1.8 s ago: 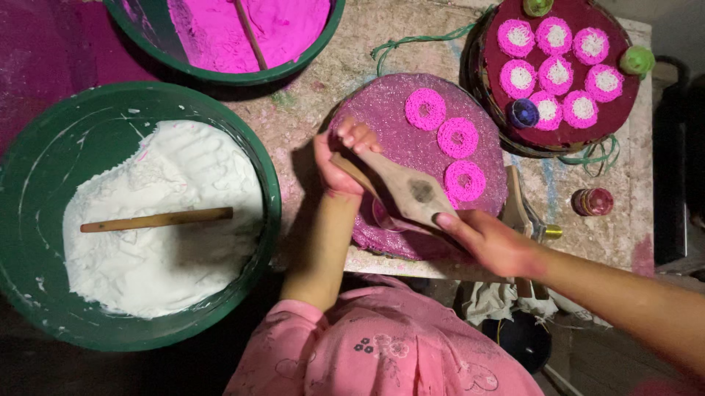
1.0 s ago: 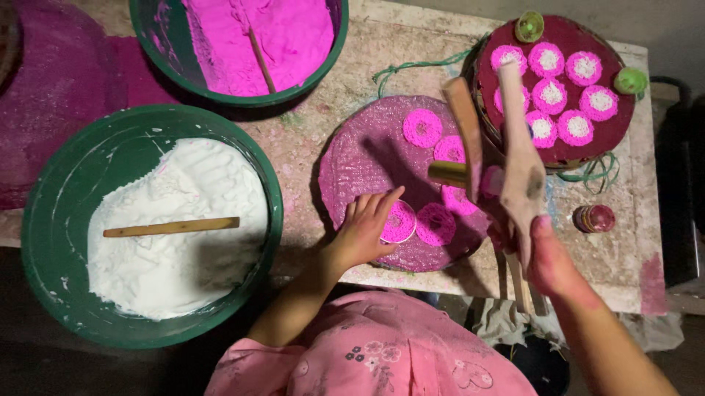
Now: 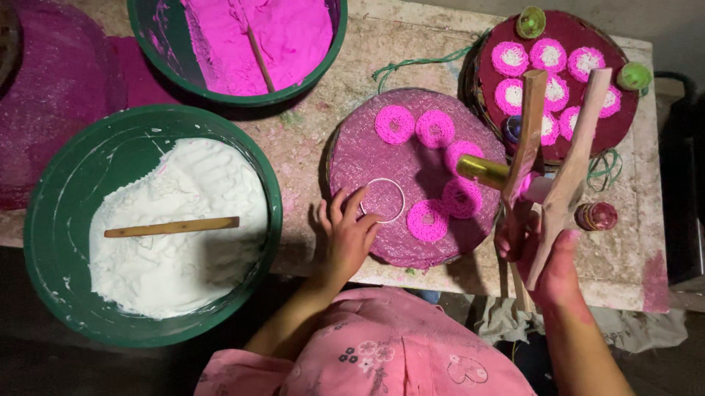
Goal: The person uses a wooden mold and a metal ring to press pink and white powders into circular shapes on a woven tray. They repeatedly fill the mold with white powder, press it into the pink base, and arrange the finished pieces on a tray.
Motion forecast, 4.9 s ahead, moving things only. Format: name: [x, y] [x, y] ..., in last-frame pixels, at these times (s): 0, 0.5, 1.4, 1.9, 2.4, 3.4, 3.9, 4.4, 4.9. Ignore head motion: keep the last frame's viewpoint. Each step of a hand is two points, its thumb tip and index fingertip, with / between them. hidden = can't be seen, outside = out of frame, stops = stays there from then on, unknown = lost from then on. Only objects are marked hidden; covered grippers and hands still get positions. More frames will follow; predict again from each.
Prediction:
wooden press with pink-stained plunger: [548, 189] [468, 197] [415, 191] [394, 194] [506, 167] [522, 205] [398, 205] [203, 204] [152, 40]
thin white ring: [382, 200] [386, 212] [386, 212] [386, 212] [386, 212] [424, 177] stops
pink-stained wooden spatula: [259, 57] [259, 57] [259, 57] [259, 57] [259, 57] [259, 57] [259, 57] [259, 57] [276, 51]
left hand: [379, 227]/[377, 219] [375, 186]/[384, 152] [321, 141]/[343, 157] [301, 137]/[323, 155] [392, 218]/[382, 167] [422, 206]/[436, 135] [340, 275]/[336, 265] [206, 229]/[215, 231] [185, 40]/[195, 48]
right hand: [582, 233]/[521, 218] [496, 234]/[468, 247] [440, 207]/[447, 212] [417, 210]/[426, 217] [544, 190]/[522, 219] [518, 264]/[501, 261] [412, 299]/[417, 270] [348, 135]/[336, 126] [254, 58]/[277, 54]

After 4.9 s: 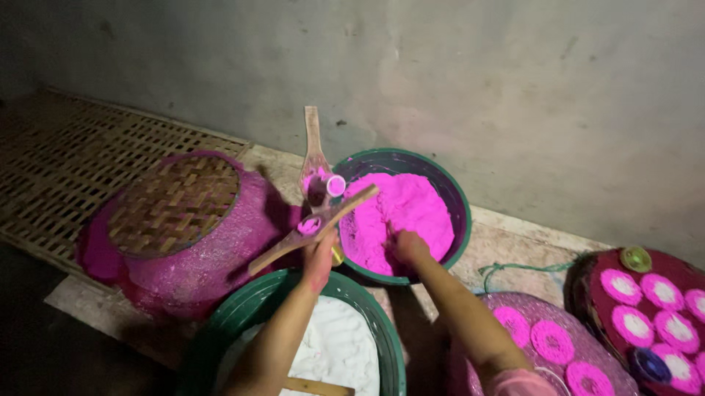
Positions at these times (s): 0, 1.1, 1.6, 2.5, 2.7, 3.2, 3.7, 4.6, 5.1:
wooden press with pink-stained plunger: [314, 217] [316, 206] [362, 267] [340, 250] [341, 244] [367, 289] [358, 283] [223, 246] [208, 293]
pink-stained wooden spatula: [391, 233] [403, 246] [414, 260] [382, 263] [378, 276] [385, 305] [380, 299] [425, 221] [439, 209]
left hand: [337, 220]/[340, 226] [338, 200]/[335, 195] [376, 274]/[371, 248] [362, 257]/[344, 224] [363, 254]/[340, 219] [391, 307]/[390, 289] [379, 302]/[377, 288] [250, 267]/[247, 269] [231, 322]/[223, 305]
right hand: [374, 236]/[390, 235] [405, 250]/[399, 242] [435, 264]/[426, 255] [414, 302]/[398, 274] [399, 303]/[387, 274] [405, 318]/[397, 297] [413, 321]/[411, 310] [418, 254]/[404, 235] [382, 333]/[380, 322]

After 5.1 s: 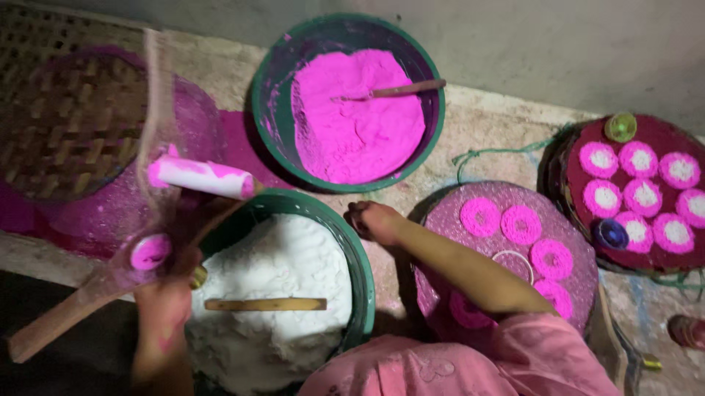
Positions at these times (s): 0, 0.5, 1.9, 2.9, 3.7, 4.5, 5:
wooden press with pink-stained plunger: [154, 229] [436, 232] [482, 254] [388, 82] [603, 329] [539, 263] [547, 265]
left hand: [193, 252]/[177, 238] [407, 267]/[419, 261] [436, 176]/[418, 150] [289, 29]/[288, 26] [504, 258]/[554, 221] [447, 194]/[459, 189] [461, 197]/[478, 191]
right hand: [358, 234]/[355, 224] [503, 190]/[464, 134] [508, 315]/[477, 246] [397, 140]/[386, 149] [666, 375]/[581, 358] [583, 284]/[559, 317] [585, 288]/[566, 312]

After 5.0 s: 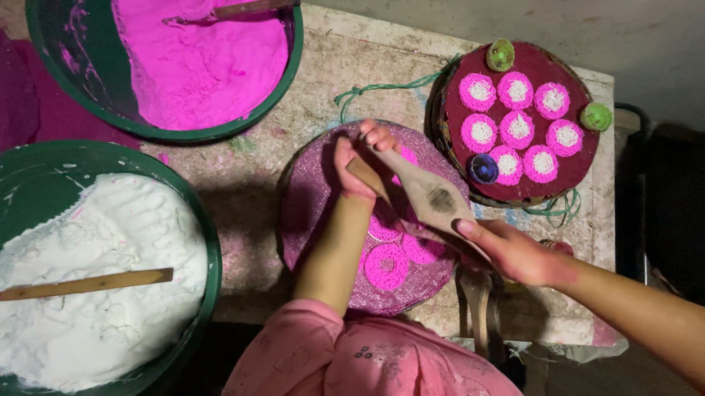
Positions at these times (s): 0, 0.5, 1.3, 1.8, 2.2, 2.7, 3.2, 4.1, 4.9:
wooden press with pink-stained plunger: [430, 204] [407, 197] [441, 200] [506, 227] [563, 282] [569, 286] [538, 268] [399, 218] [373, 179]
thin white ring: [383, 224] [383, 224] [383, 224] [384, 217] [388, 213] [198, 80] [335, 192] [345, 209] [345, 209]
left hand: [344, 139]/[361, 131] [328, 123]/[340, 121] [377, 168]/[395, 187] [365, 230]/[383, 173] [373, 237]/[393, 174] [228, 103]/[159, 17] [337, 212]/[320, 149] [282, 148]/[340, 123] [273, 129]/[293, 138]
right hand: [462, 223]/[452, 247] [432, 221]/[431, 240] [463, 227]/[445, 212] [511, 268]/[475, 252] [562, 328]/[528, 277] [559, 326]/[537, 272] [529, 312]/[503, 269] [439, 226]/[412, 246] [394, 195]/[406, 200]

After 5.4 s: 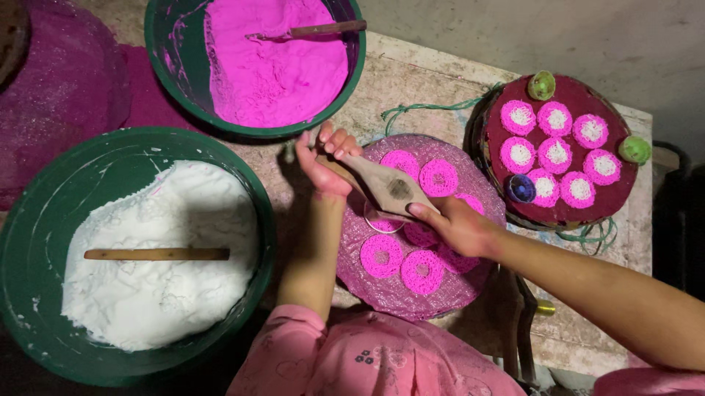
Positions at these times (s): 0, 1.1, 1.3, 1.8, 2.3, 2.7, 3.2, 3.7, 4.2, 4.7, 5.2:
wooden press with pink-stained plunger: [393, 190] [457, 175] [494, 204] [563, 256] [569, 279] [542, 260] [526, 263] [513, 257] [395, 215] [364, 199] [367, 183]
thin white ring: [384, 215] [384, 215] [387, 212] [369, 196] [380, 256] [380, 256] [358, 239] [355, 224] [355, 221] stops
round tray with purple mesh: [416, 225] [416, 225] [416, 225] [416, 225] [418, 231] [423, 241] stops
left hand: [304, 128]/[321, 140] [368, 184]/[367, 150] [391, 218]/[363, 165] [370, 193]/[341, 130] [338, 191]/[332, 162] [350, 245]/[315, 201] [356, 233]/[341, 178] [359, 233]/[341, 175] [284, 139]/[334, 141] [258, 148]/[292, 162] [252, 124]/[294, 143]
right hand: [412, 208]/[415, 212] [467, 200]/[456, 204] [502, 247]/[467, 232] [565, 298]/[529, 270] [570, 315]/[530, 288] [547, 298]/[513, 266] [534, 302]/[498, 272] [517, 291]/[483, 271] [426, 214]/[404, 239] [389, 203]/[400, 221] [391, 191]/[399, 193]

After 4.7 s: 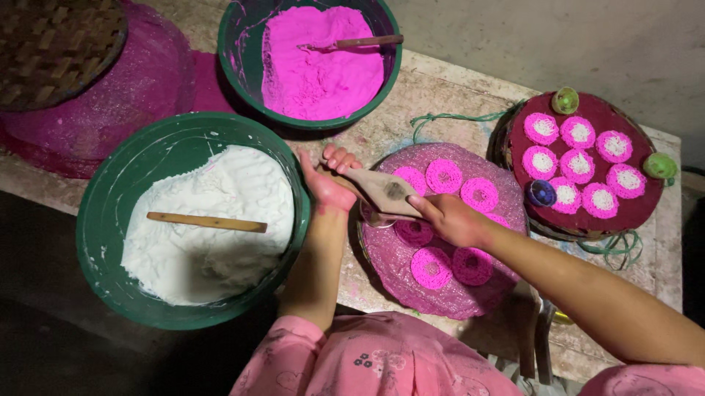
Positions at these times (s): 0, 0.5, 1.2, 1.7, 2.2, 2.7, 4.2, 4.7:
wooden press with pink-stained plunger: [389, 194] [396, 180] [467, 183] [526, 227] [542, 231] [592, 242] [660, 327] [660, 327]
wooden press with metal lever: [533, 317] [533, 317] [533, 317] [533, 317] [533, 317] hidden [586, 320] [422, 204]
thin white ring: [379, 210] [379, 210] [379, 210] [378, 206] [378, 205] [366, 202] hidden hidden
left hand: [297, 141]/[326, 155] [295, 119]/[330, 137] [371, 172]/[371, 157] [369, 239]/[380, 219] [380, 228]/[373, 185] [374, 226]/[344, 176] [384, 248]/[390, 239] [349, 119]/[373, 137]
right hand: [412, 199]/[420, 219] [414, 187]/[421, 193] [482, 185]/[485, 204] [535, 250]/[492, 257] [545, 263]/[505, 255] [582, 277]/[541, 271] [530, 346]/[550, 340] [448, 203]/[438, 233]

